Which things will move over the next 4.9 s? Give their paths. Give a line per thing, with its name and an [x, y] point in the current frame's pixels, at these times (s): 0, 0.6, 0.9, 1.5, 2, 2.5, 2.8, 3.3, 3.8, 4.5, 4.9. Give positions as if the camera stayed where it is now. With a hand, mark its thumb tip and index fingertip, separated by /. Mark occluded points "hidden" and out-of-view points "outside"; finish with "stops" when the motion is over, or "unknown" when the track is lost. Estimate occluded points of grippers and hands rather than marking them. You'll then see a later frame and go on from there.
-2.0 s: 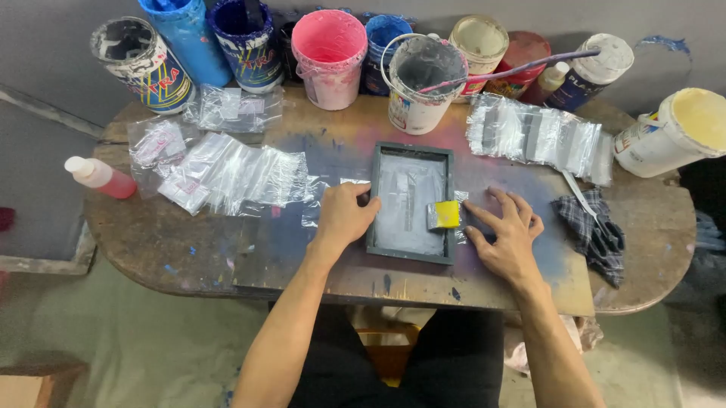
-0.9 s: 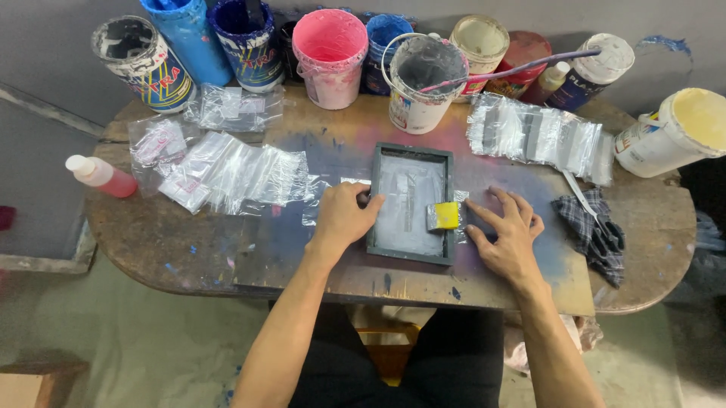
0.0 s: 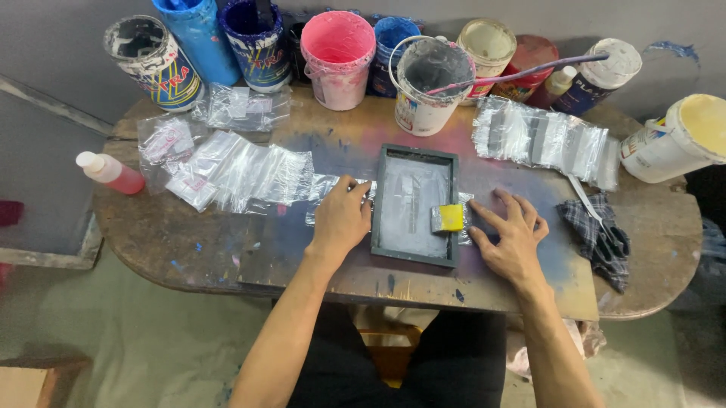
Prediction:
yellow squeegee: [448, 218] [448, 218] [448, 218] [448, 218] [448, 218] [448, 216] [440, 200] [424, 183] [417, 208] [411, 209] [416, 236]
right hand: [472, 232]/[471, 205] [472, 231]/[472, 204] [472, 232]/[472, 204] [474, 231]/[476, 202] [482, 219]/[484, 202] [450, 218]/[464, 223] [443, 203]/[450, 206] [427, 186]/[429, 182] [422, 216]/[420, 215] [418, 213]/[415, 215] [424, 239]/[418, 239]

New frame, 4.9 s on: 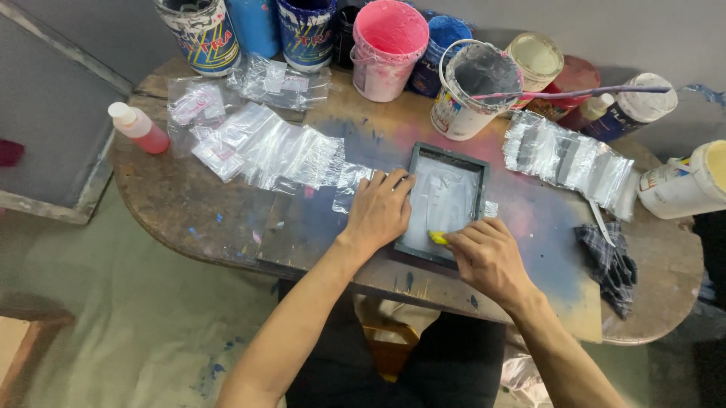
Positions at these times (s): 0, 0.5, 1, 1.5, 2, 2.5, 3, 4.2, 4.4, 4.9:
yellow squeegee: [439, 238] [439, 216] [447, 201] [432, 203] [443, 219] [442, 196] [442, 221] [440, 225] [450, 188] [442, 216]
right hand: [451, 242]/[445, 242] [448, 225]/[448, 223] [458, 204]/[459, 201] [441, 205]/[440, 207] [454, 222]/[454, 218] [449, 199]/[450, 197] [451, 223]/[452, 222] [452, 226]/[450, 225] [461, 190]/[460, 187] [453, 219]/[451, 218]

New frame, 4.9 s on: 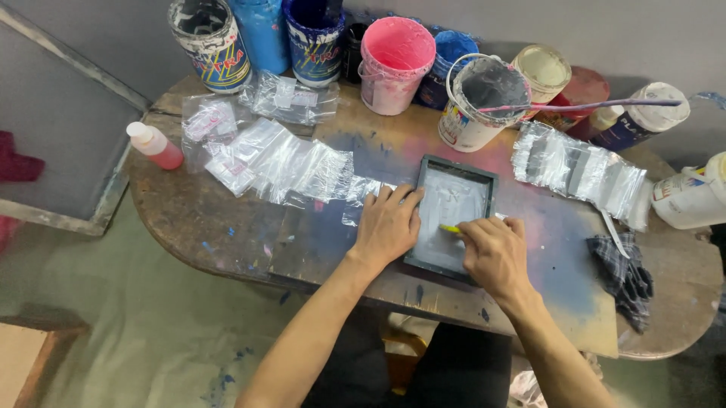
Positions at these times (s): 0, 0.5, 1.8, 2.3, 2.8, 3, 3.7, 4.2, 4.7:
yellow squeegee: [451, 229] [459, 209] [469, 205] [460, 254] [462, 187] [455, 187] [454, 227] [437, 202] [441, 254]
right hand: [463, 232]/[460, 231] [468, 212]/[470, 210] [481, 208]/[481, 204] [470, 258]/[469, 256] [472, 189]/[475, 184] [463, 190]/[465, 186] [462, 229]/[465, 226] [444, 202]/[445, 201] [451, 255]/[450, 254]

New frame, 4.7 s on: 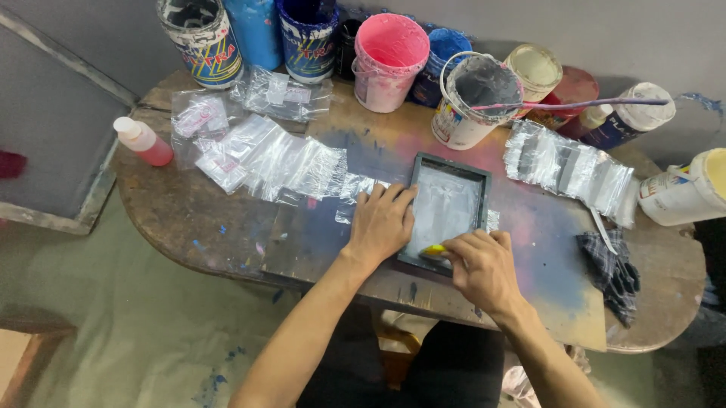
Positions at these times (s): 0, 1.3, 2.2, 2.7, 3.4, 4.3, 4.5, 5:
yellow squeegee: [434, 250] [481, 225] stops
right hand: [445, 251]/[443, 250] [491, 227]/[493, 227] [498, 223]/[501, 221] [502, 251]/[513, 204] [488, 254]/[493, 223] [496, 250]/[495, 224] stops

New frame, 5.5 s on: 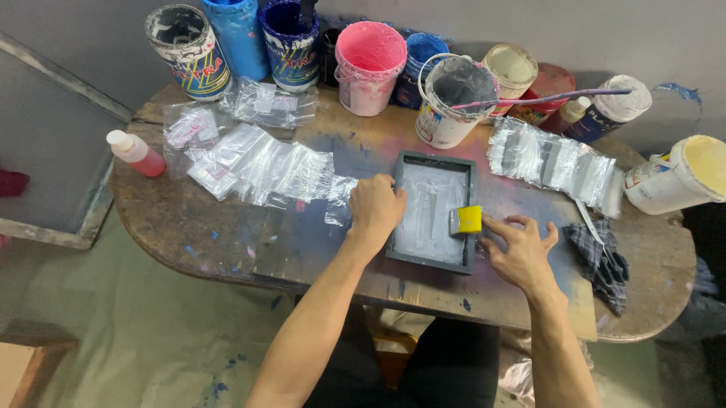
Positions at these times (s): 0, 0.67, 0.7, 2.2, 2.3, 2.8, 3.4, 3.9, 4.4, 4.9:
black screen printing frame: [431, 212] [423, 213] [421, 212] [401, 205] stops
yellow squeegee: [466, 220] [458, 222] [457, 221] [433, 213] stops
left hand: [397, 191]/[390, 184] [388, 191]/[382, 183] [388, 191]/[381, 183] [367, 186]/[360, 180] stops
right hand: [483, 243]/[483, 220] [482, 243]/[482, 218] [482, 243]/[482, 217] [493, 247]/[496, 211] stops

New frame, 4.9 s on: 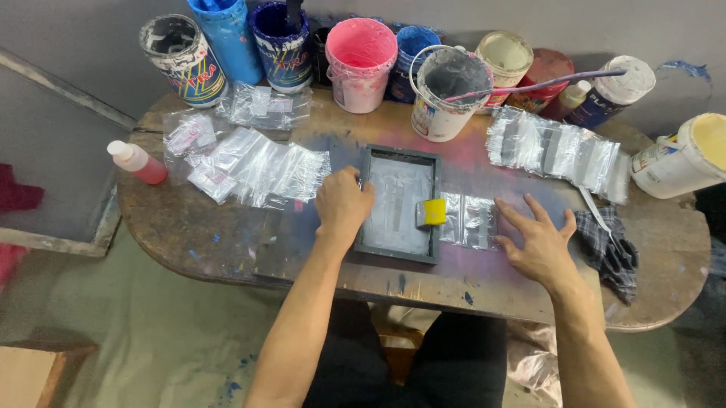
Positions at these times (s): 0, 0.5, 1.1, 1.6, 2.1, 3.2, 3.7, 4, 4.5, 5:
yellow squeegee: [432, 212] [433, 211] [417, 191] [405, 185] [401, 223] [400, 235] [408, 190] [406, 226] [400, 177] [395, 234]
left hand: [365, 186]/[356, 178] [367, 178]/[368, 165] stops
right hand: [498, 240]/[497, 203] [443, 208]/[452, 211] [423, 190]/[427, 189] [407, 189]/[408, 185] [405, 223]/[401, 224] [402, 231]/[399, 235] [411, 189]/[411, 191] [411, 227]/[408, 231] [402, 174]/[403, 173] [399, 231]/[395, 240]

